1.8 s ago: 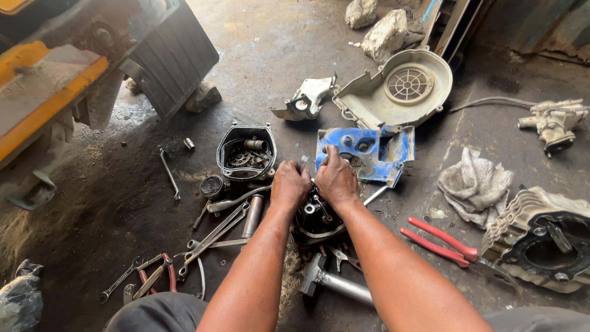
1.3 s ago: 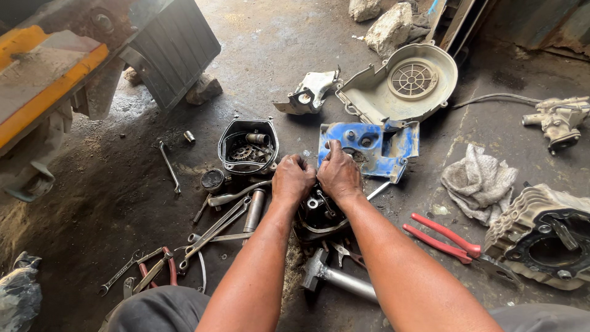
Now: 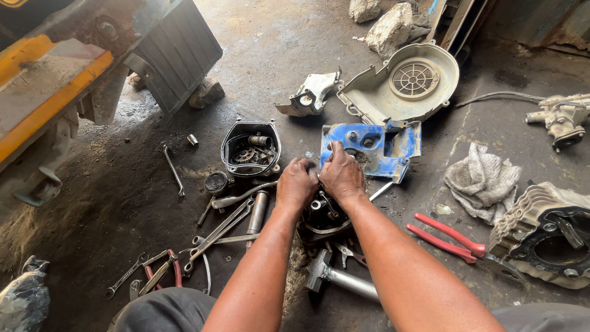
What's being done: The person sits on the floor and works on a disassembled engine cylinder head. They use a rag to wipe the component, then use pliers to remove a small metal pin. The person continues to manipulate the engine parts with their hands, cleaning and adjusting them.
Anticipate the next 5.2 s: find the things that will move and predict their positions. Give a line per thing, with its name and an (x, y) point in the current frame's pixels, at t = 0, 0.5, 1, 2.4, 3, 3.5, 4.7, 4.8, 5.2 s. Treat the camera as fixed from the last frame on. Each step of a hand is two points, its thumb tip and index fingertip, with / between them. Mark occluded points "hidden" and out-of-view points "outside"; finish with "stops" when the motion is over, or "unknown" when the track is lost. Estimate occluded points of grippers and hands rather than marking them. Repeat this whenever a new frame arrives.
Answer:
grey cloth rag: (482, 183) (482, 183) (482, 183) (482, 183) (482, 183) (482, 183) (354, 172) (350, 182) (438, 173)
engine cylinder head with rocker arms: (324, 212) (323, 213) (324, 211) (324, 209) (326, 209) (323, 213) (395, 248) stops
left hand: (313, 169)/(310, 165) (310, 169)/(310, 169) (305, 168)/(307, 165) (307, 169)/(312, 168) (315, 164)/(306, 166) (312, 165)/(305, 167) (360, 151)/(379, 150) (366, 145)/(393, 145) (401, 162)/(417, 138)
right hand: (333, 160)/(332, 147) (332, 160)/(332, 147) (327, 167)/(321, 148) (328, 169)/(318, 154) (325, 166)/(320, 150) (327, 165)/(324, 151) (394, 180)/(383, 142) (377, 182)/(375, 153) (417, 166)/(399, 138)

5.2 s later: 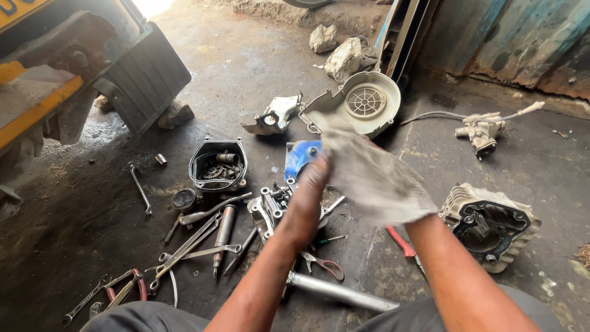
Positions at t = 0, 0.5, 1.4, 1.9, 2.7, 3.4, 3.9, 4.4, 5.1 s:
grey cloth rag: (373, 175) (392, 165) (312, 170) (348, 146) (342, 143) (345, 187) (363, 184) (305, 159) (304, 151)
left hand: (323, 160)/(345, 144) (342, 165)/(354, 148) (312, 146)/(341, 148) (305, 133)/(261, 112) (354, 123)/(341, 95) (369, 165)/(366, 173) (367, 151)/(365, 133) (302, 129)/(305, 135) (287, 111)/(295, 115)
right hand: (345, 166)/(329, 144) (396, 125)/(388, 108) (335, 144)/(324, 146) (404, 114)/(354, 118) (415, 119)/(337, 107) (365, 134)/(338, 136) (380, 128)/(390, 116) (311, 175)/(339, 104) (303, 209)/(298, 165)

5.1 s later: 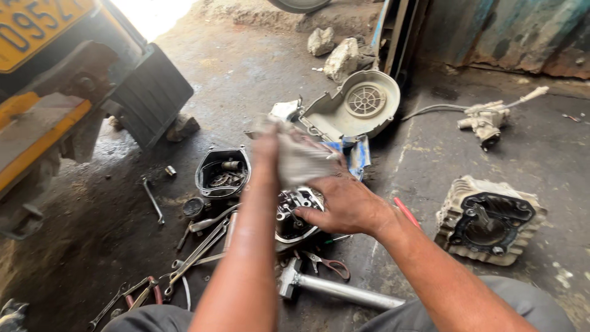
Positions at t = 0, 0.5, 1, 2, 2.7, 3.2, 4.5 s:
grey cloth rag: (300, 157) (389, 134) (390, 152) (318, 154) (325, 170) (301, 176) hidden
left hand: (280, 119)/(288, 123) (315, 146)/(359, 140) (317, 152)/(386, 124) (326, 161)/(329, 143) (317, 133)/(301, 117) (347, 214)/(342, 193) (305, 236)/(286, 174)
right hand: (296, 214)/(288, 172) (398, 106)/(380, 107) (396, 125)/(368, 133) (339, 155)/(325, 150) (330, 143)/(311, 144) (309, 187)/(303, 163) (347, 279)/(351, 274)

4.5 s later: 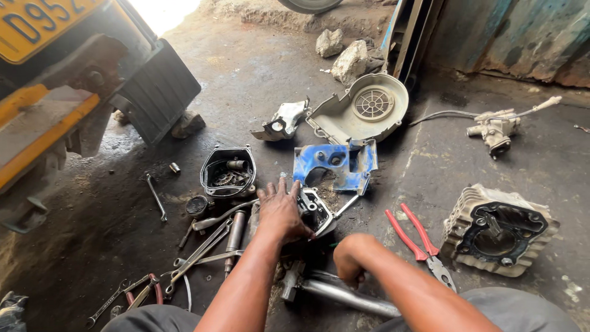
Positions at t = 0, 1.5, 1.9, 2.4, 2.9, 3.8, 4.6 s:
engine cylinder head with rocker arms: (304, 214) (308, 233) stops
scissors with reddish-brown handles: hidden (345, 223) (341, 206) (338, 208) (327, 212) (332, 231) (339, 210)
left hand: (313, 243)/(293, 179) (312, 256)/(307, 189) (320, 248)/(306, 198) (300, 209)/(299, 208) (300, 212)/(298, 204) (298, 219)/(298, 215) (298, 223)/(304, 210)
right hand: (355, 287)/(358, 282) (350, 224)/(350, 217) (344, 201)/(345, 204) (332, 207)/(337, 205) (323, 219)/(318, 208) (316, 221)/(319, 222) (327, 222)/(325, 211)

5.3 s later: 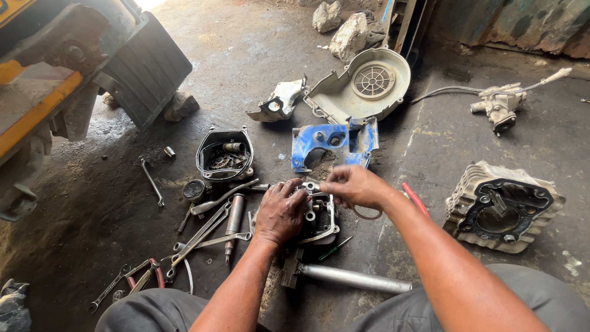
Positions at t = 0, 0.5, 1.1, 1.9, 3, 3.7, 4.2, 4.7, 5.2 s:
grey cloth rag: hidden hidden hidden hidden hidden hidden hidden (298, 186) (295, 162)
engine cylinder head with rocker arms: (311, 213) (311, 213) (311, 211) (303, 218) (314, 199) (315, 204) (309, 205) (288, 228) (288, 228)
scissors with reddish-brown handles: (352, 204) (356, 197) (330, 194) (322, 197) (330, 190) (341, 208) (391, 221) stops
left hand: (308, 203)/(306, 195) (306, 196)/(298, 196) (322, 218)/(306, 182) (315, 224)/(308, 190) (324, 209)/(308, 179) (320, 223)/(306, 178) (314, 222)/(303, 178) (297, 175)/(285, 141) (295, 139)/(301, 145)
right hand: (320, 191)/(326, 193) (340, 190)/(345, 193) (328, 195)/(339, 195) (327, 205)/(340, 197) (329, 190)/(337, 194) (339, 207)/(347, 208) (373, 201)/(360, 181) (306, 176)/(287, 193) (329, 173)/(299, 162)

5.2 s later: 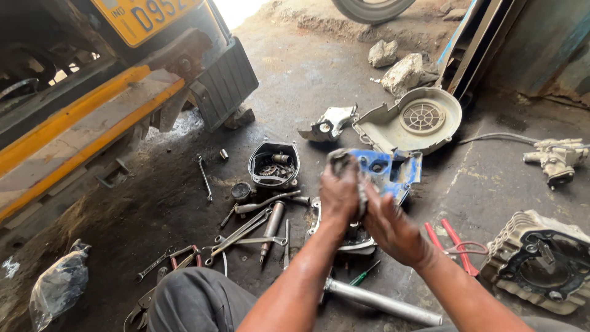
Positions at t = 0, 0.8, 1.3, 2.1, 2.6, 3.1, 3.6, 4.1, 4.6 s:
grey cloth rag: (350, 175) (366, 193) (359, 189) hidden hidden (360, 190) (366, 184) (369, 205) (395, 179)
engine cylinder head with rocker arms: (346, 232) (346, 232) (346, 232) (323, 206) (332, 210) (350, 220) stops
left hand: (354, 155)/(356, 162) (365, 165)/(367, 163) (350, 173)/(352, 167) (352, 211)/(342, 193) (359, 212)/(349, 194) (346, 177)/(366, 179) (355, 152)/(361, 153) (370, 194)/(367, 190) (392, 183)/(419, 180)
right hand: (386, 189)/(353, 177) (365, 197)/(379, 139) (353, 241)/(359, 206) (374, 189)/(377, 166) (395, 187)/(403, 161) (382, 180)/(404, 155) (376, 197)/(367, 152) (372, 263)/(376, 236) (401, 174)/(393, 152)

